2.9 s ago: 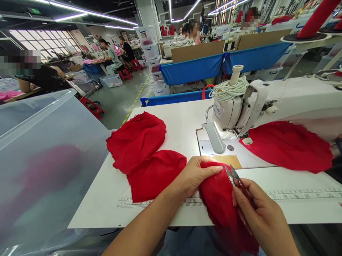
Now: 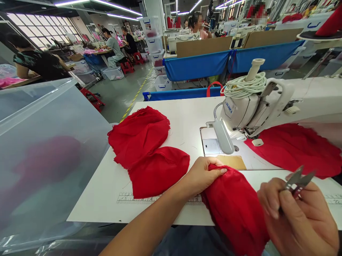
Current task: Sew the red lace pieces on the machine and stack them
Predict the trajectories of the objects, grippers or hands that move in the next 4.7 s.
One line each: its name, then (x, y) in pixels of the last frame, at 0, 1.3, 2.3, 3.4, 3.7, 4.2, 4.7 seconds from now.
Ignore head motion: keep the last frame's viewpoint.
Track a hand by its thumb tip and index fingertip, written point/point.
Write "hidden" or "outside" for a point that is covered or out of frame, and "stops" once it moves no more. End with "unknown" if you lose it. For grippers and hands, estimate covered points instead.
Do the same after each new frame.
red lace fabric piece: (235, 210) (232, 216) (228, 206) (229, 209) (228, 207) (234, 207) (233, 207)
metal thread snips: (295, 185) (296, 173) (332, 194) (285, 176) (275, 172) (327, 186) (309, 181)
left hand: (233, 171)/(226, 176) (239, 180)/(236, 169) (228, 170)/(229, 172) (233, 171)/(231, 173) (228, 169)/(226, 164) (221, 163)/(222, 169) (226, 170)/(223, 174)
right hand: (276, 188)/(276, 185) (277, 164)/(288, 170) (276, 182)/(277, 173) unknown

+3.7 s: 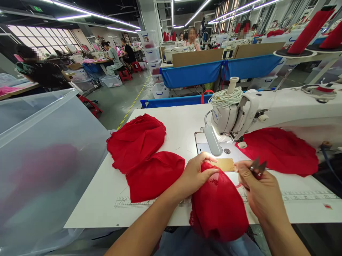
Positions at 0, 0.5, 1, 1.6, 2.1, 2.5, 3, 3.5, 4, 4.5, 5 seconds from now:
red lace fabric piece: (218, 205) (224, 205) (223, 205) (218, 206) (215, 205) (213, 205) (212, 204) stops
metal thread snips: (256, 171) (300, 181) (286, 178) (239, 183) (237, 187) (233, 189) (232, 188) (231, 187) stops
left hand: (218, 170)/(217, 166) (213, 165)/(214, 170) (217, 171)/(214, 175) (218, 172)/(217, 177) (222, 180)/(218, 180) (225, 176)/(217, 180) (227, 175)/(217, 180) (229, 178)/(217, 179) (228, 174)/(216, 178) (227, 174)/(216, 178) (226, 172)/(216, 177)
right hand: (236, 163)/(236, 166) (272, 170)/(271, 174) (272, 176)/(265, 172) (226, 181)/(226, 182) (233, 187)/(231, 190) (229, 189)/(227, 191) (228, 189)/(226, 190) (228, 188)/(225, 187) (228, 189)/(225, 189) (229, 186)/(226, 189) (228, 186)/(225, 189)

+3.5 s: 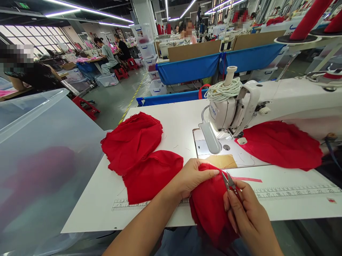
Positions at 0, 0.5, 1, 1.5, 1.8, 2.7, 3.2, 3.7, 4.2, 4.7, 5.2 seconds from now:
red lace fabric piece: (211, 204) (211, 204) (211, 203) (211, 203) (211, 204) (217, 206) (221, 206) (219, 204) (216, 206) stops
metal thread snips: (231, 186) (231, 186) (231, 185) (231, 184) (232, 185) (243, 183) (292, 179) (245, 177) (244, 188) (246, 182) (230, 183)
left hand: (229, 177)/(216, 178) (228, 174)/(215, 177) (227, 173)/(215, 177) (226, 171)/(215, 176) (225, 174)/(216, 181) (226, 176)/(223, 181) (223, 176)/(222, 179) (223, 174)/(214, 174) (224, 172)/(217, 177) stops
right hand: (228, 188)/(225, 185) (228, 189)/(225, 188) (228, 186)/(226, 188) (227, 186)/(225, 188) (227, 186)/(224, 185) (228, 173)/(227, 178) (267, 168)/(268, 177) (229, 171)/(226, 173) (223, 174)/(223, 170) (230, 173)/(228, 173) (229, 177)/(219, 171)

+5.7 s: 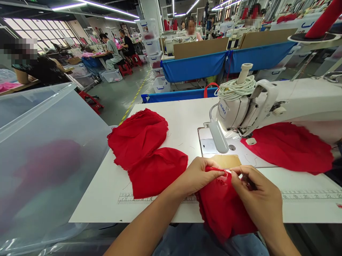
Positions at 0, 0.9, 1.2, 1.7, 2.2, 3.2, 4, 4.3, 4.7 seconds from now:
metal thread snips: (248, 183) (258, 180) (248, 184) (231, 173) (233, 171) (252, 177) (251, 187) (240, 170) (255, 168)
left hand: (233, 174)/(223, 179) (234, 180)/(231, 183) (229, 171)/(228, 173) (224, 162)/(223, 168) (218, 156)/(219, 163) (218, 159)/(210, 164) (227, 168)/(223, 172) (223, 168)/(223, 171) (217, 163)/(218, 166)
right hand: (235, 172)/(232, 176) (245, 171)/(244, 174) (234, 173)/(232, 175) (236, 179)/(228, 172) (232, 173)/(226, 170) (239, 170)/(238, 178) (238, 173)/(235, 170) (228, 165)/(228, 172) (240, 162)/(239, 167)

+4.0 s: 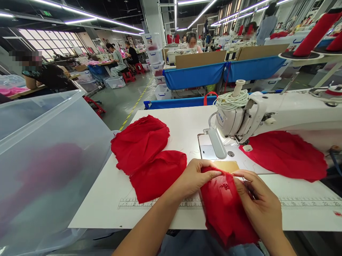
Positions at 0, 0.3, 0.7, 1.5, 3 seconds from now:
metal thread snips: (249, 192) (238, 175) (252, 173) (251, 171) (222, 168)
left hand: (225, 173)/(222, 177) (222, 173)/(222, 176) (216, 169)/(218, 172) (217, 174)/(224, 176) (213, 156)/(213, 162)
right hand: (237, 179)/(233, 176) (227, 170)/(227, 178) (238, 167)/(237, 172) (236, 165)/(239, 175) (220, 172)/(216, 171)

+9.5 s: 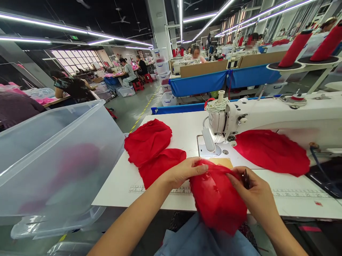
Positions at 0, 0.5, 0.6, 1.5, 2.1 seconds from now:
metal thread snips: (246, 179) (241, 170) (247, 169) (239, 174) (238, 175)
left hand: (213, 167)/(210, 166) (216, 168)/(216, 170) (212, 167)/(214, 170) (219, 160)/(216, 165) (203, 159)/(201, 162)
right hand: (228, 174)/(230, 178) (224, 165)/(225, 169) (228, 160)/(229, 167) (232, 171)/(234, 175) (234, 176)/(233, 175)

